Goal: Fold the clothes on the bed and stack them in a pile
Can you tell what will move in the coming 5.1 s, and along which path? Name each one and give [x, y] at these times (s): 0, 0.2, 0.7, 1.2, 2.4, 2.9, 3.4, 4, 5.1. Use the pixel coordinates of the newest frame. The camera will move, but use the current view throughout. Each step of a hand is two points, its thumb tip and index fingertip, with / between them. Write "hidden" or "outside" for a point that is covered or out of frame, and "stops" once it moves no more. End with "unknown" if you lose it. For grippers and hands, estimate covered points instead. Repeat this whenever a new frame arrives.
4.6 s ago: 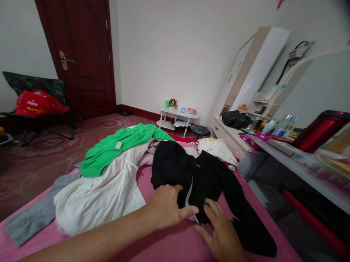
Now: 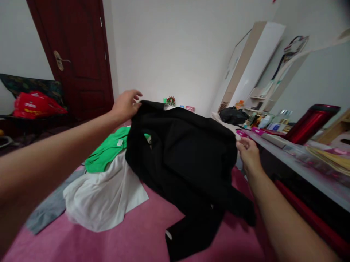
black long-sleeved top: [189, 160] [191, 165] [192, 165] [192, 166] [184, 175] [181, 180] [179, 201] [184, 191] [175, 191]
left hand: [142, 108]/[143, 104] [157, 146]/[162, 143] [164, 199]/[180, 187] [128, 116]/[130, 114] [136, 176]/[144, 177] [127, 187]/[138, 190] outside [184, 186]/[185, 174] [165, 142]/[166, 141]
right hand: [232, 143]/[227, 144] [219, 161]/[219, 156] [195, 205]/[192, 199] [196, 204]/[194, 208] [227, 202]/[209, 183] [222, 199]/[218, 200] [223, 256]/[214, 250] [201, 159]/[198, 151] [201, 154]/[203, 150]

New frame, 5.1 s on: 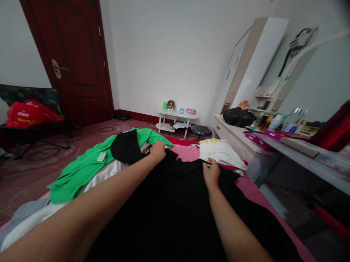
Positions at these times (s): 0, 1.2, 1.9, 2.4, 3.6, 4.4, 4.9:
black long-sleeved top: [175, 215] [172, 206] [188, 216] [191, 221] [183, 217] [176, 214] [175, 219]
left hand: [162, 150]/[163, 149] [163, 142]/[164, 141] [184, 192]/[182, 178] [183, 192]/[182, 178] [184, 192]/[182, 177] [175, 149]/[173, 147] [175, 149]/[174, 146]
right hand: [206, 163]/[208, 158] [203, 162]/[202, 161] [198, 171]/[196, 165] unknown

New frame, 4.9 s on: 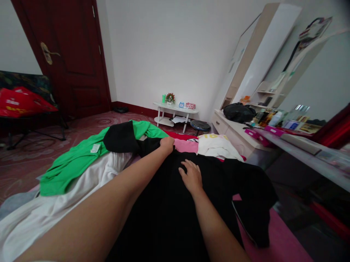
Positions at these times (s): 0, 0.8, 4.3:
black long-sleeved top: [172, 211] [159, 216] [192, 224]
left hand: [174, 142]/[173, 139] [146, 140]/[137, 132] outside
right hand: [181, 168]/[181, 162] [177, 168]/[180, 160] [207, 158]/[207, 155]

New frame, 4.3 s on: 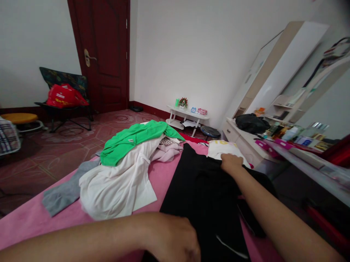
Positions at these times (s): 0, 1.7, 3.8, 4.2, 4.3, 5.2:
left hand: [210, 255]/[190, 257] [187, 174]/[185, 164] [198, 158]/[199, 154] [208, 169]/[207, 164] [204, 182]/[204, 171] [201, 187]/[208, 184]
right hand: [217, 159]/[217, 158] [228, 193]/[223, 177] unknown

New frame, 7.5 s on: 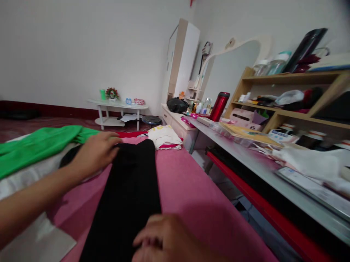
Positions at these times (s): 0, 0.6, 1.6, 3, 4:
left hand: [118, 148]/[121, 143] [137, 188]/[144, 177] [134, 186]/[138, 174] [120, 242]/[137, 241] [87, 159]/[84, 163]
right hand: [141, 241]/[139, 232] [155, 155]/[150, 150] [152, 151]/[151, 148] [129, 170]/[129, 163] [128, 169]/[123, 171]

